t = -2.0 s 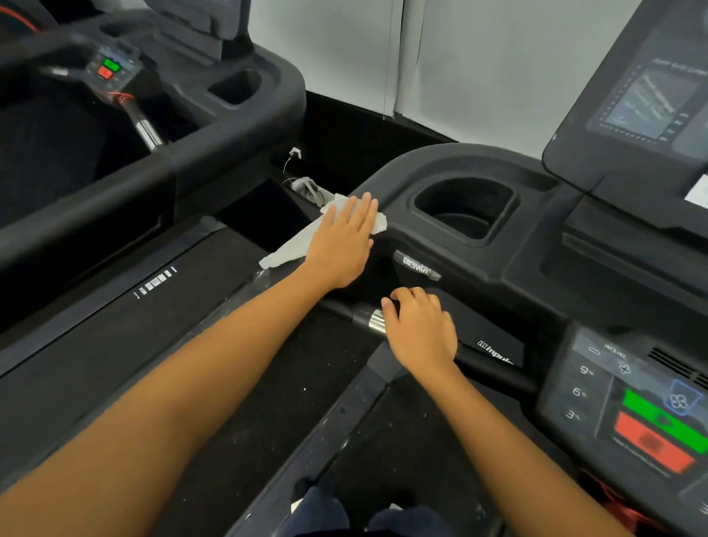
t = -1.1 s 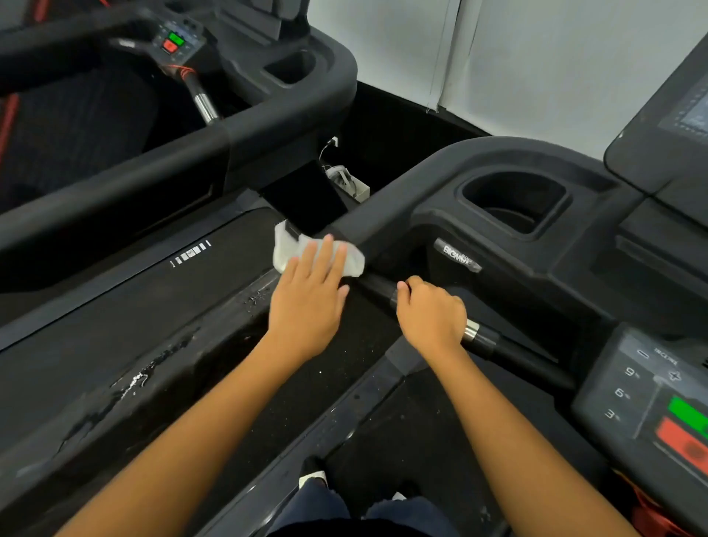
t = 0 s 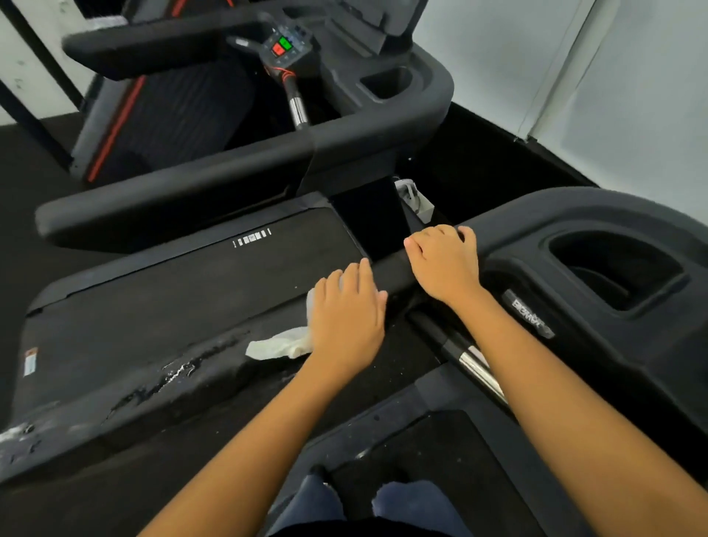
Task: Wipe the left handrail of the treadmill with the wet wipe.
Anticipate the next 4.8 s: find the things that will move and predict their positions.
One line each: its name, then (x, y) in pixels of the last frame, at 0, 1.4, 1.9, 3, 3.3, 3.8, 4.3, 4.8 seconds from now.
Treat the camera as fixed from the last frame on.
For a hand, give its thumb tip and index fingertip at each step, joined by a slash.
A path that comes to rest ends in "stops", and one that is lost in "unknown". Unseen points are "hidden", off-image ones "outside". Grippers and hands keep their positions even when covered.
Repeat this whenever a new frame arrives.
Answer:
white wet wipe: (290, 339) (331, 321) (299, 370) (168, 424) (114, 477) (143, 433) (83, 454) (96, 456)
left hand: (380, 291)/(360, 267) (316, 305)/(298, 284) (277, 326)/(266, 306) (114, 385)/(116, 367) (152, 382)/(170, 380) (87, 407)/(96, 397) outside/(32, 413) outside/(10, 448)
right hand: (413, 237)/(414, 248) (348, 284)/(346, 276) (303, 310)/(304, 298) (218, 334)/(234, 337) stops

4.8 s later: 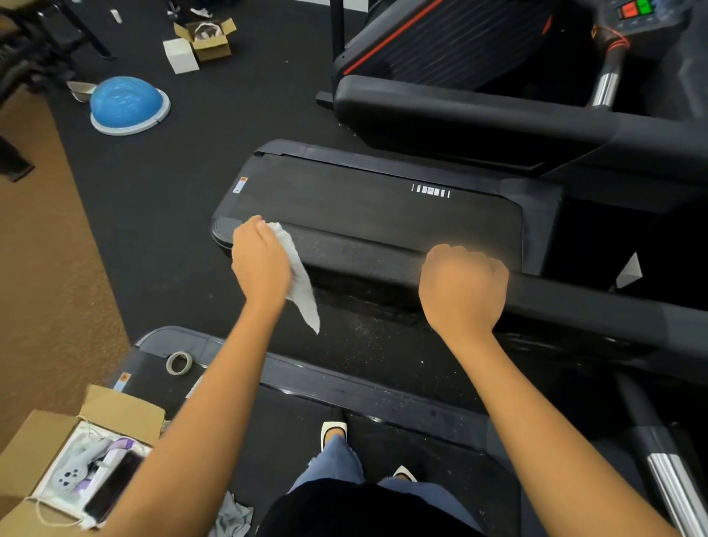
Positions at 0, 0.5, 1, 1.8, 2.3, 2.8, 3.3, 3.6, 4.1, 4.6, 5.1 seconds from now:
white wet wipe: (298, 277) (304, 279) (461, 321) (388, 300) (470, 274) (629, 336) (587, 311) outside (470, 360) (481, 363) (424, 339)
left hand: (255, 230)/(262, 233) (281, 229)/(288, 229) (548, 312)/(541, 287) (407, 219)/(409, 240) (439, 247)/(453, 258) (508, 267)/(512, 267) (546, 274)/(554, 272) (537, 267)/(550, 269) (532, 269)/(547, 268) (527, 272)/(525, 283) (531, 279)/(532, 278)
right hand: (441, 252)/(435, 268) (440, 252)/(434, 267) (551, 239)/(522, 230) (410, 244)/(416, 268) (416, 282)/(466, 267) (580, 326)/(614, 361) (555, 305)/(603, 341) outside (588, 349)/(567, 362) (594, 360)/(573, 351) (506, 336)/(494, 322)

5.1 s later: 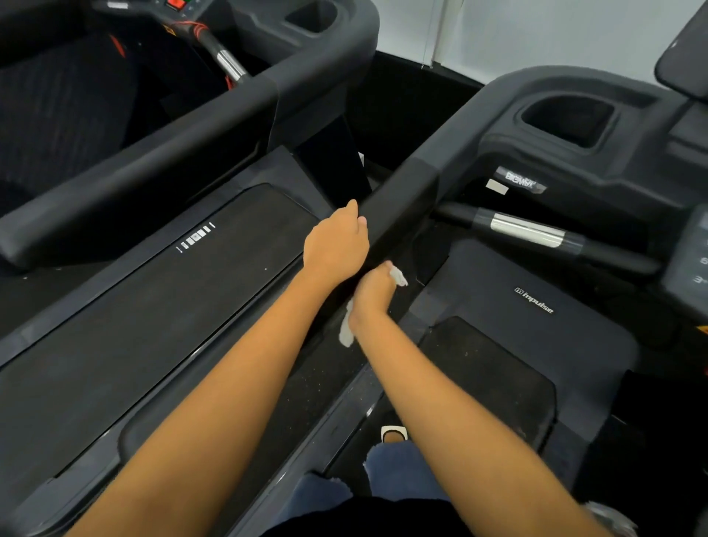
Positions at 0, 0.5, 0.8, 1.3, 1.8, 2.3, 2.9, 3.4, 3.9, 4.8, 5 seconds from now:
white wet wipe: (350, 323) (384, 287) (424, 235) (381, 298) (369, 306) (365, 303) (348, 320) (321, 355) (303, 375) (361, 288) (234, 468)
left hand: (359, 213)/(355, 212) (326, 252)/(327, 222) (325, 264)/(323, 230) (312, 277)/(317, 240) (313, 283)/(315, 245) (315, 283)/(315, 245) (315, 287)/(315, 248) (307, 293)/(312, 253) (302, 298)/(308, 256) (281, 298)/(300, 264) (284, 297)/(304, 264)
right hand: (382, 259)/(365, 260) (362, 274)/(366, 278) (407, 227)/(404, 235) (365, 286)/(353, 286) (355, 300)/(337, 303) (344, 305)/(325, 309) (330, 325)/(311, 331) (312, 356)/(288, 372) (327, 330)/(305, 335) (351, 294)/(366, 292) (281, 375)/(300, 358)

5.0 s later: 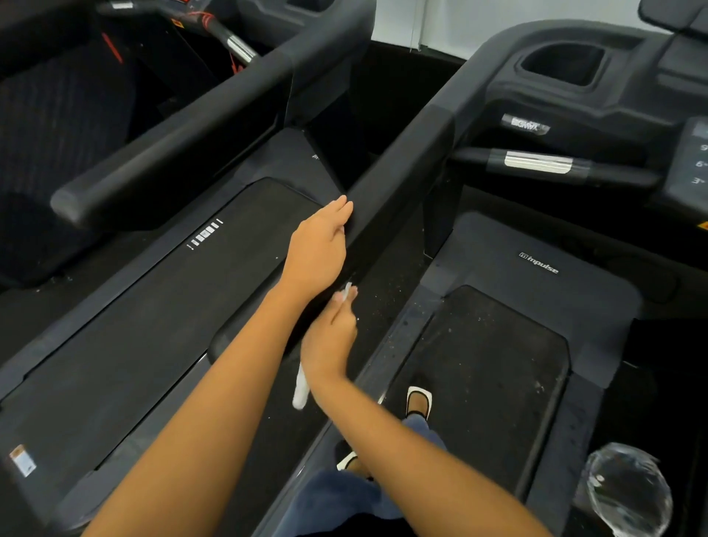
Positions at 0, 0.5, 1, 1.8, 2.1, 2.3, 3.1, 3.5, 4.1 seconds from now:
white wet wipe: (303, 382) (354, 299) (328, 180) (331, 208) (345, 252) (358, 222) (357, 240) (389, 206) (374, 282)
left hand: (335, 224)/(349, 196) (330, 217)/(345, 196) (307, 211)/(311, 195) (308, 196)/(309, 200) (304, 219)/(293, 218) (293, 226)/(296, 222) (292, 231)/(305, 232) (305, 235)/(310, 229) (307, 237)/(306, 226)
right hand: (337, 297)/(348, 289) (314, 287)/(350, 257) (337, 132)/(315, 142) (359, 157)/(341, 182) (365, 172)/(376, 155) (311, 222)/(321, 196) (336, 249)/(372, 259) (380, 216)/(401, 231) (355, 275)/(339, 277)

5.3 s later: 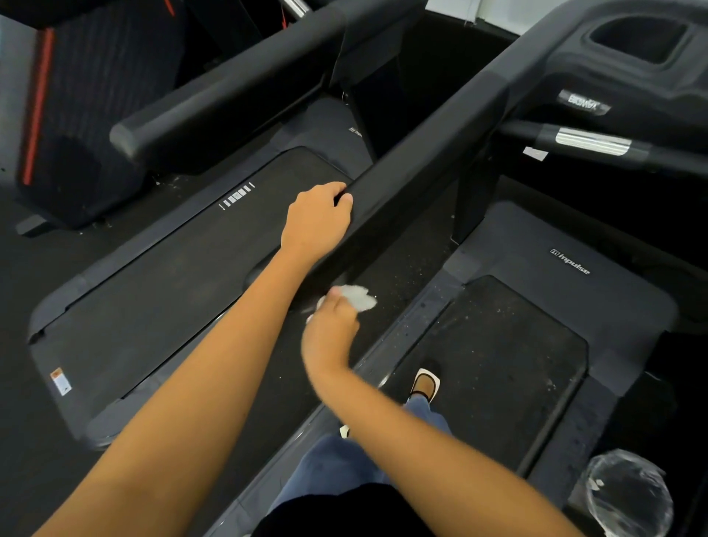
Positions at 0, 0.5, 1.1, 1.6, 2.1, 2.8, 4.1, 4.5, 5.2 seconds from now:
white wet wipe: (354, 298) (358, 271) (405, 226) (379, 201) (320, 270) (367, 284) (352, 186) (311, 279) (274, 323)
left hand: (344, 191)/(345, 192) (341, 191)/(346, 190) (323, 209)/(353, 193) (322, 159)/(354, 193) (313, 150)/(344, 191) (343, 193)/(343, 184) (329, 181)/(338, 202) (297, 155)/(313, 163) (326, 150)/(340, 152)
right hand: (334, 291)/(316, 296) (320, 284)/(341, 268) (374, 238)/(379, 233) (351, 189)/(357, 175) (315, 276)/(354, 252) (355, 257)/(340, 251) (368, 197)/(366, 166) (259, 300)/(256, 256) (297, 326)/(263, 313)

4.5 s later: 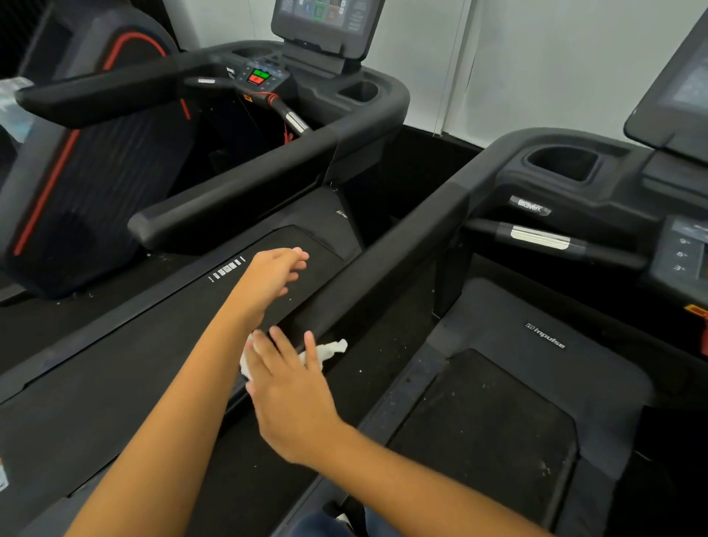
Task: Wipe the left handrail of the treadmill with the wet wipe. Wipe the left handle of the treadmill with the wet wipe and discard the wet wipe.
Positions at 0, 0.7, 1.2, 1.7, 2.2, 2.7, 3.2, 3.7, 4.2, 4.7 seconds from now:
white wet wipe: (304, 357) (265, 401) (324, 310) (319, 308) (325, 324) (430, 253) (570, 255) (582, 239) (581, 260) (579, 282)
left hand: (298, 248)/(310, 254) (322, 245)/(333, 245) (323, 248)/(333, 248) (346, 238)/(352, 249) (353, 248)/(360, 253) (428, 226)/(423, 213) (548, 238)/(556, 241) (560, 229)/(568, 217) (573, 230)/(575, 232) (568, 232)/(572, 232)
right hand: (255, 378)/(255, 335) (287, 404)/(256, 391) (350, 282)/(348, 264) (350, 290)/(348, 265) (351, 307)/(350, 268) (446, 234)/(435, 237) (591, 268)/(577, 268) (591, 239)/(581, 253) (584, 237)/(592, 249) (633, 277)/(608, 276)

